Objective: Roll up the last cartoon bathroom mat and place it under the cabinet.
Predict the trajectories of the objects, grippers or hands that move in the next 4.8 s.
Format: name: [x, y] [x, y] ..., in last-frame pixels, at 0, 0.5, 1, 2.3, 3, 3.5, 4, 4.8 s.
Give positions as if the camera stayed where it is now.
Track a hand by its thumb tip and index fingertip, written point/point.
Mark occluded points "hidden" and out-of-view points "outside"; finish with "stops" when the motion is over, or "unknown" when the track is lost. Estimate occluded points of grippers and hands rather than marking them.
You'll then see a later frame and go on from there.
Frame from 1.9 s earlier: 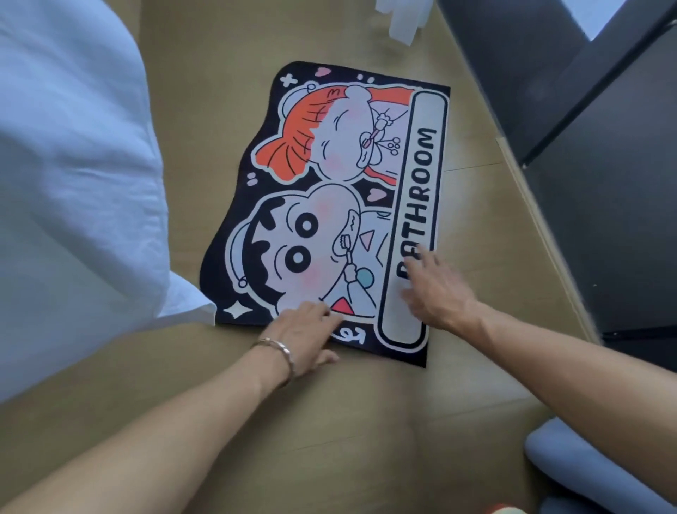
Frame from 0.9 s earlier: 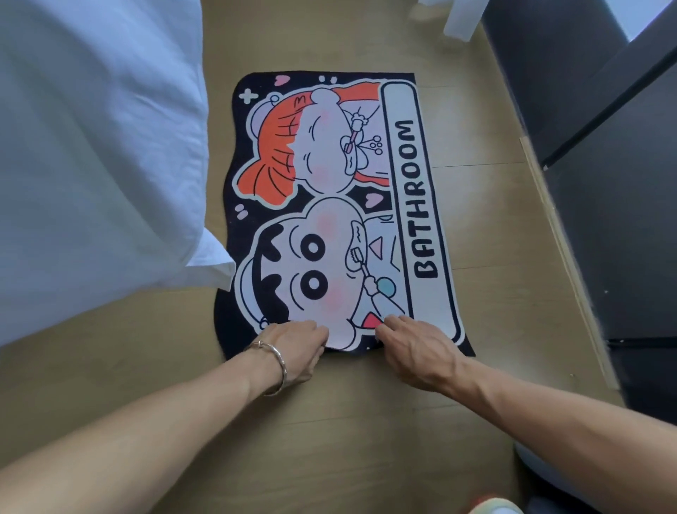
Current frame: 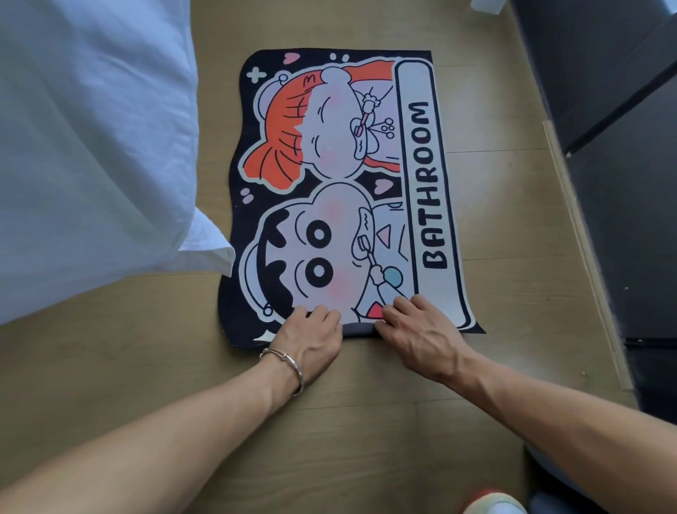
left hand: [301, 350]/[311, 347] [305, 320]/[331, 307] [310, 323]/[323, 314] [303, 304]/[329, 274] [295, 299]/[320, 286] [298, 293]/[323, 279] [296, 298]/[320, 281] [298, 343]/[306, 319]
right hand: [409, 337]/[403, 341] [392, 318]/[385, 312] [409, 329]/[394, 319] [388, 305]/[394, 303] [385, 298]/[384, 288] [397, 288]/[421, 286] [383, 294]/[385, 284] [390, 331]/[390, 322]

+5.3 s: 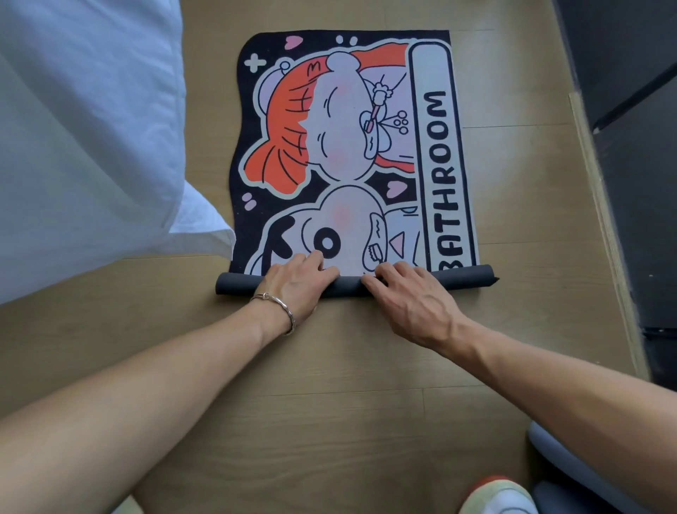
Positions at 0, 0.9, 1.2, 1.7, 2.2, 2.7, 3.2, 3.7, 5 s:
cartoon bathroom mat: [351, 176] [352, 166] [352, 167] [345, 195] [346, 217] [347, 210] [347, 208] [342, 209] [341, 196]
left hand: [315, 275]/[332, 267] [326, 264]/[344, 249] [316, 279]/[331, 259] [320, 304]/[330, 292] [312, 330]/[327, 317] [303, 350]/[327, 323] [333, 309]/[340, 291] [324, 310]/[295, 297] [317, 278]/[310, 268]
right hand: [394, 300]/[376, 286] [380, 274]/[361, 257] [383, 269]/[356, 254] [378, 300]/[353, 288] [381, 346]/[358, 328] [375, 321]/[346, 298] [369, 311]/[364, 300] [374, 306]/[393, 297] [386, 300]/[390, 276]

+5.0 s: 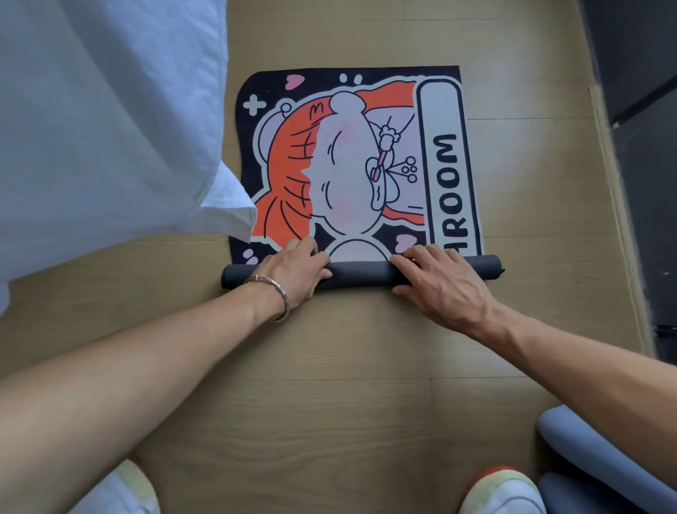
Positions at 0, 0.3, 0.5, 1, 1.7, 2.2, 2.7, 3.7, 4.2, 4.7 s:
cartoon bathroom mat: [355, 184] [355, 182] [356, 181] [355, 181] [362, 231] [363, 223] [366, 214] [364, 222] [366, 217] [365, 210]
left hand: [329, 265]/[322, 256] [314, 275]/[330, 261] [332, 274]/[329, 260] [336, 263]/[334, 251] [341, 308]/[342, 301] [332, 315]/[329, 285] [324, 283]/[336, 259] [301, 300]/[306, 290] [345, 283]/[347, 260] [340, 280]/[349, 249]
right hand: [397, 290]/[402, 266] [393, 271]/[393, 255] [394, 270]/[396, 254] [406, 282]/[390, 253] [396, 326]/[384, 305] [381, 312]/[370, 292] [375, 308]/[356, 281] [371, 296]/[369, 271] [376, 283]/[371, 264] [383, 267]/[374, 247]

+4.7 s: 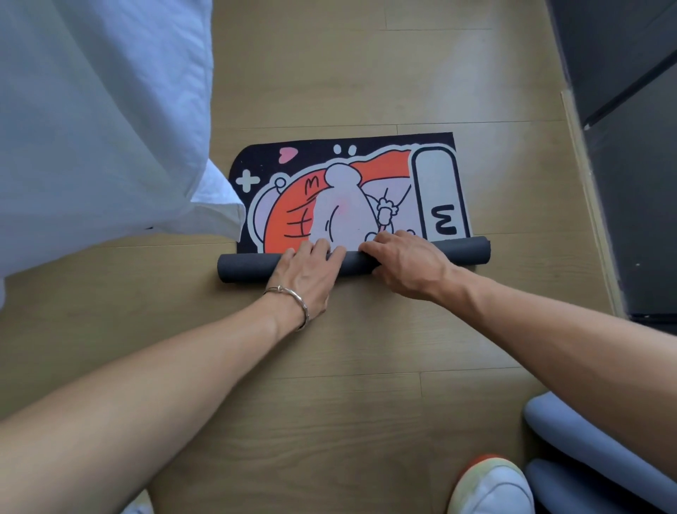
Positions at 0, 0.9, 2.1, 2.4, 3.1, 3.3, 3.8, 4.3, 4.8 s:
cartoon bathroom mat: [351, 210] [353, 255] [352, 228] [352, 221] [351, 235] [349, 285] [346, 288] [348, 282] [351, 281]
left hand: [329, 279]/[337, 248] [335, 303]/[343, 284] [332, 249]/[346, 236] [343, 238]/[342, 217] [328, 255]/[340, 235] [332, 304]/[345, 282] [329, 279]/[338, 260] [329, 273]/[325, 257] [323, 285]/[333, 262]
right hand: [370, 264]/[361, 246] [365, 307]/[361, 284] [382, 260]/[375, 253] [381, 250]/[365, 230] [377, 255]/[359, 236] [372, 307]/[352, 282] [375, 321]/[364, 300] [371, 299]/[354, 277] [369, 293]/[361, 246]

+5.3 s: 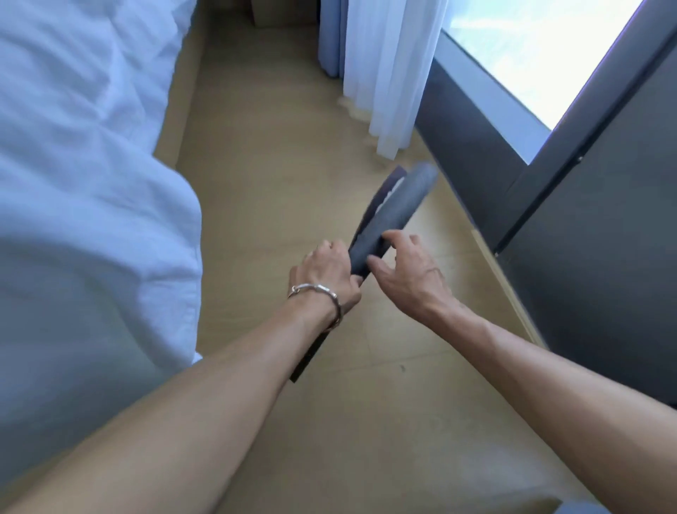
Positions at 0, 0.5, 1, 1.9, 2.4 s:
cartoon bathroom mat: [360, 260] [417, 211] [474, 267] [528, 315] [522, 324]
left hand: [360, 271]/[341, 256] [423, 231]/[398, 204] [467, 290]/[459, 268] [461, 338]/[453, 326] [389, 330]/[399, 320]
right hand: [368, 256]/[378, 237] [405, 171]/[439, 180] [464, 238]/[480, 221] [516, 307]/[519, 287] [506, 311]/[516, 289]

